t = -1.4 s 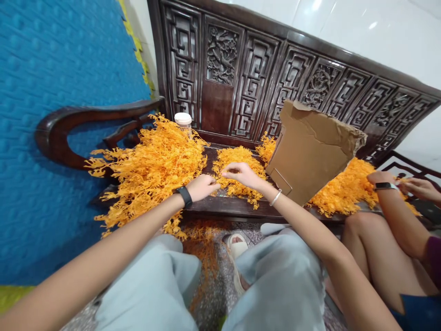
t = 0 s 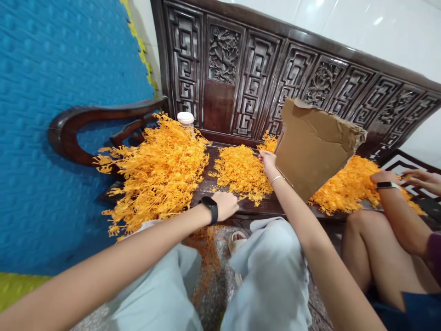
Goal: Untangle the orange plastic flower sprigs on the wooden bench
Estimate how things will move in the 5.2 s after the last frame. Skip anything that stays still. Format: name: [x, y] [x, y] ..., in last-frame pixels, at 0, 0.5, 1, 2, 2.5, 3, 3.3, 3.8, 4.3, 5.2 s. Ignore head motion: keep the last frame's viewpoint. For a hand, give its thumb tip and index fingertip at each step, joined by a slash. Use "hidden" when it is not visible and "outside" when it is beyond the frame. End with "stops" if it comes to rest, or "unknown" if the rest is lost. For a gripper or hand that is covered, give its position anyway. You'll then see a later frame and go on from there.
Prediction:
orange plastic branching stem: [220, 208] [207, 202] [201, 200] [207, 194] [222, 194] [224, 206] [218, 204] [210, 199] [202, 195] [208, 191]
left hand: [238, 206]/[231, 214] [223, 172]/[220, 187] [218, 172]/[215, 186] [231, 163]/[223, 174] [230, 156]/[225, 164] [236, 165]/[229, 177] [235, 164]/[226, 179] [226, 170]/[209, 179] [225, 178]/[210, 181] [220, 164]/[216, 170]
right hand: [259, 153]/[259, 154] [244, 151]/[239, 152] [224, 190]/[220, 186] [239, 157]/[241, 156] [238, 152]/[240, 149] [257, 148]/[258, 147] [253, 157]/[253, 157] [237, 159]/[230, 167] [235, 183]/[231, 180] [233, 169]/[231, 168]

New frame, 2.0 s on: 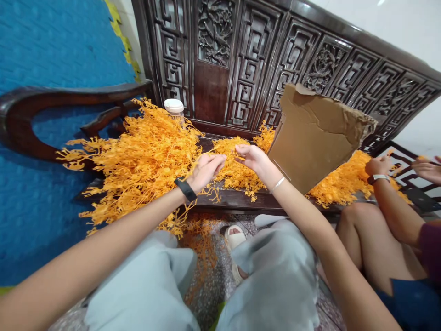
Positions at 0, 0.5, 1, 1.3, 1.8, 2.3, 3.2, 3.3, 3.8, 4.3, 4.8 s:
orange plastic branching stem: [200, 193] [217, 192] [220, 206] [212, 205] [202, 199] [194, 194] [200, 190] [199, 192] [206, 199] [196, 204] [173, 207]
left hand: [226, 157]/[217, 170] [225, 148]/[219, 158] [232, 160]/[224, 174] [231, 159]/[221, 176] [221, 166]/[200, 176] [220, 175]/[203, 178] [213, 159]/[209, 165] [216, 156]/[206, 173] [220, 149]/[209, 167] [212, 149]/[201, 169] [205, 161]/[175, 178]
right hand: [235, 150]/[238, 149] [234, 144]/[236, 141] [254, 139]/[255, 139] [250, 150]/[250, 150] [233, 152]/[225, 161] [230, 179]/[227, 176] [228, 163]/[226, 162] [228, 163]/[228, 162] [234, 156]/[234, 156] [253, 149]/[251, 147] [242, 151]/[242, 144]

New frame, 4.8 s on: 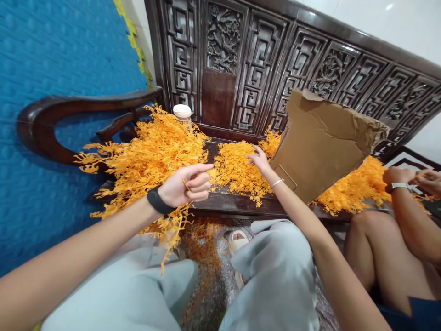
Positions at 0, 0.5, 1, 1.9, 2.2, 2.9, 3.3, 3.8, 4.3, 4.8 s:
orange plastic branching stem: [181, 211] [182, 209] [182, 213] [183, 210] [182, 208] [183, 208] [185, 208] [185, 208] [201, 209] [182, 211]
left hand: [213, 166]/[184, 182] [219, 172]/[188, 184] [218, 167]/[199, 184] [213, 163]/[199, 183] [206, 159]/[194, 179] [211, 160]/[198, 182] [210, 160]/[198, 182] [214, 161]/[200, 184] [230, 161]/[216, 183] [219, 162]/[196, 184]
right hand: [248, 155]/[248, 148] [222, 176]/[218, 175] [237, 163]/[242, 163] [238, 161]/[239, 167] [230, 176]/[228, 167] [233, 165]/[238, 167] [237, 168]/[230, 159] [237, 164]/[241, 164] [247, 153]/[249, 153] [263, 155]/[263, 153]

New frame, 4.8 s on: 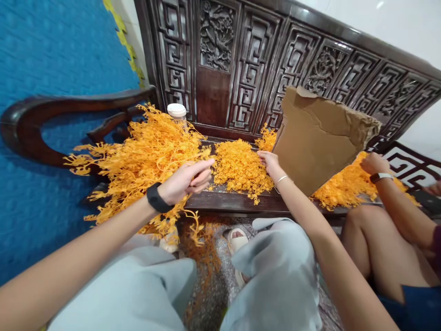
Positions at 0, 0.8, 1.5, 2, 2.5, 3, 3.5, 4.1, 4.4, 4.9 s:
orange plastic branching stem: [179, 211] [180, 214] [180, 213] [170, 213] [172, 213] [169, 215] [166, 216] [195, 211] [200, 214] [221, 189]
left hand: [215, 160]/[192, 183] [227, 182]/[193, 198] [221, 167]/[200, 183] [207, 160]/[175, 183] [214, 169]/[179, 186] [215, 178]/[181, 195] [209, 169]/[181, 191] [228, 160]/[212, 180] [222, 153]/[218, 183] [217, 156]/[224, 149]
right hand: [260, 152]/[260, 150] [215, 176]/[220, 181] [231, 151]/[236, 156] unknown

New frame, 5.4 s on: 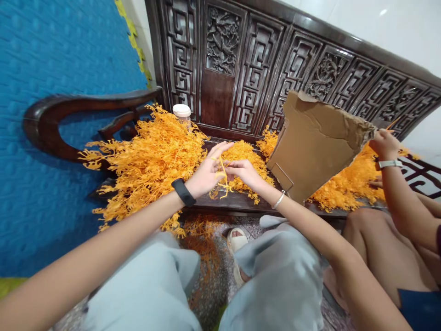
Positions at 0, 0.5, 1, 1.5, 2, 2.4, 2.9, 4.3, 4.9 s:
orange plastic branching stem: [221, 175] [231, 166] [215, 236] hidden hidden hidden hidden hidden hidden
orange plastic flower sprig: hidden hidden hidden hidden [182, 174] [191, 154] [187, 108] [178, 31] outside
left hand: [230, 174]/[237, 146] [204, 160]/[216, 143] [162, 177]/[166, 174] [143, 175]/[143, 175] [170, 203]/[178, 182] [177, 204]/[179, 185] [178, 186]/[179, 169] [187, 139]/[170, 128] [196, 149]/[185, 136]
right hand: [223, 170]/[227, 176] [245, 159]/[244, 164] [226, 229]/[224, 228] [193, 193]/[188, 188] [185, 174]/[185, 173] [191, 150]/[194, 152] [184, 98]/[182, 106] [184, 8]/[175, 29] outside

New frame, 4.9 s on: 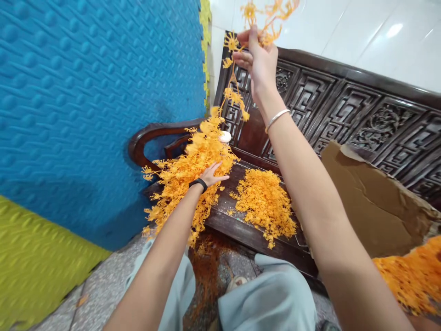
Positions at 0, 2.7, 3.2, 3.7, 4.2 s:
orange plastic flower sprig: [238, 51] [258, 98] [265, 136] [281, 183] [255, 231]
right hand: [256, 19]/[241, 39] [300, 70]/[286, 71] [289, 121]/[279, 115] [310, 170]/[296, 175] [264, 202]/[259, 208]

